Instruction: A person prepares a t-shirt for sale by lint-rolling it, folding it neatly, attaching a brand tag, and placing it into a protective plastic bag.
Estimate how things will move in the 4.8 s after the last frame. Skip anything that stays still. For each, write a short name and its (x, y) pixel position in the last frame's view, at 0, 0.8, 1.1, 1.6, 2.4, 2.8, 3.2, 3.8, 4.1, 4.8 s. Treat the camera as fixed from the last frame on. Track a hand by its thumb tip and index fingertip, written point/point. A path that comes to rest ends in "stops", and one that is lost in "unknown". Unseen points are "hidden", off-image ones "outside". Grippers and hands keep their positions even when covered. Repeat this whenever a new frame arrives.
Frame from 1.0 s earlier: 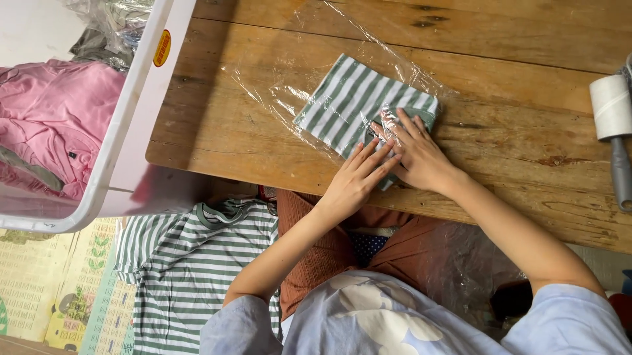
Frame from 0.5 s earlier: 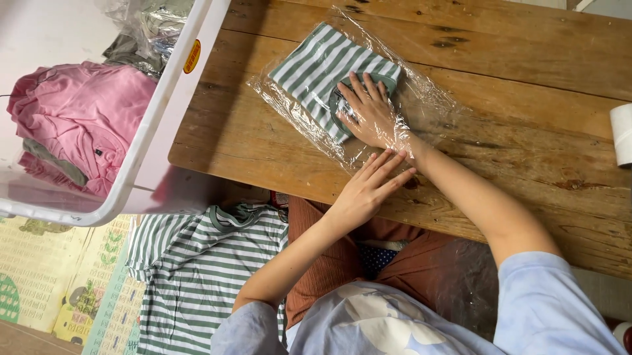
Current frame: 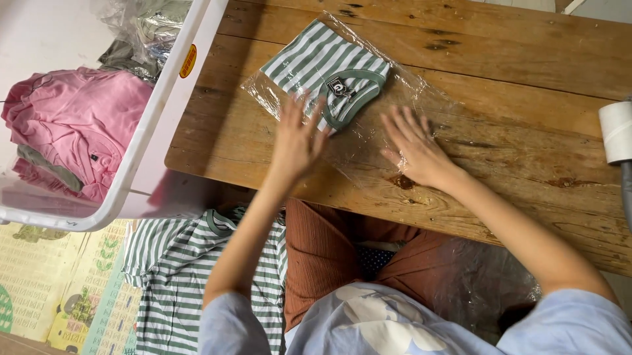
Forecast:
folded green and white striped t-shirt: (326, 76) (354, 143) (359, 147) (352, 143) (355, 150) (362, 154) (419, 122) (415, 127) stops
clear plastic bag: (346, 94) (366, 128) (369, 127) (364, 124) (358, 137) (362, 150) (420, 126) stops
left hand: (328, 128)/(326, 98) (431, 189)/(430, 174) (351, 116)/(328, 91) (324, 70)/(314, 69) (323, 110)/(320, 79) (329, 108)/(323, 95) (370, 55)/(359, 38) (431, 96)/(407, 70) stops
right hand: (380, 147)/(380, 112) (424, 158)/(430, 121) (445, 131)/(443, 111) (430, 110)/(425, 94) (405, 129)/(418, 94) (418, 124)/(426, 111) (507, 73)/(517, 46) (430, 96)/(454, 72) (430, 96)/(448, 76) (432, 95)/(448, 78)

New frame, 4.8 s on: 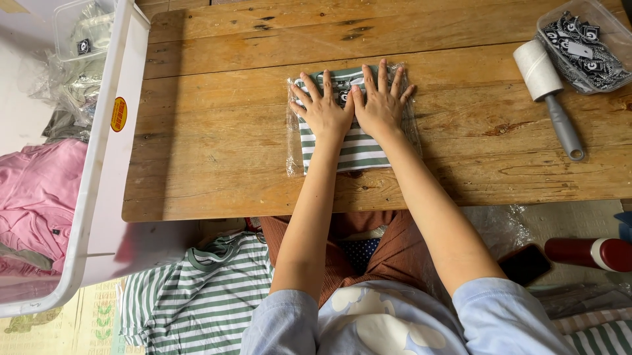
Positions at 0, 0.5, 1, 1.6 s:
folded green and white striped t-shirt: (349, 120) (344, 123) (340, 129) (583, 309)
clear plastic bag: (352, 120) (344, 123) (340, 129) (579, 310)
left hand: (352, 91)/(323, 71) (340, 91)/(314, 76) (308, 102)/(296, 119) (575, 274)/(560, 236)
right hand: (354, 86)/(365, 66) (353, 86)/(363, 62) (392, 111)/(395, 101) outside

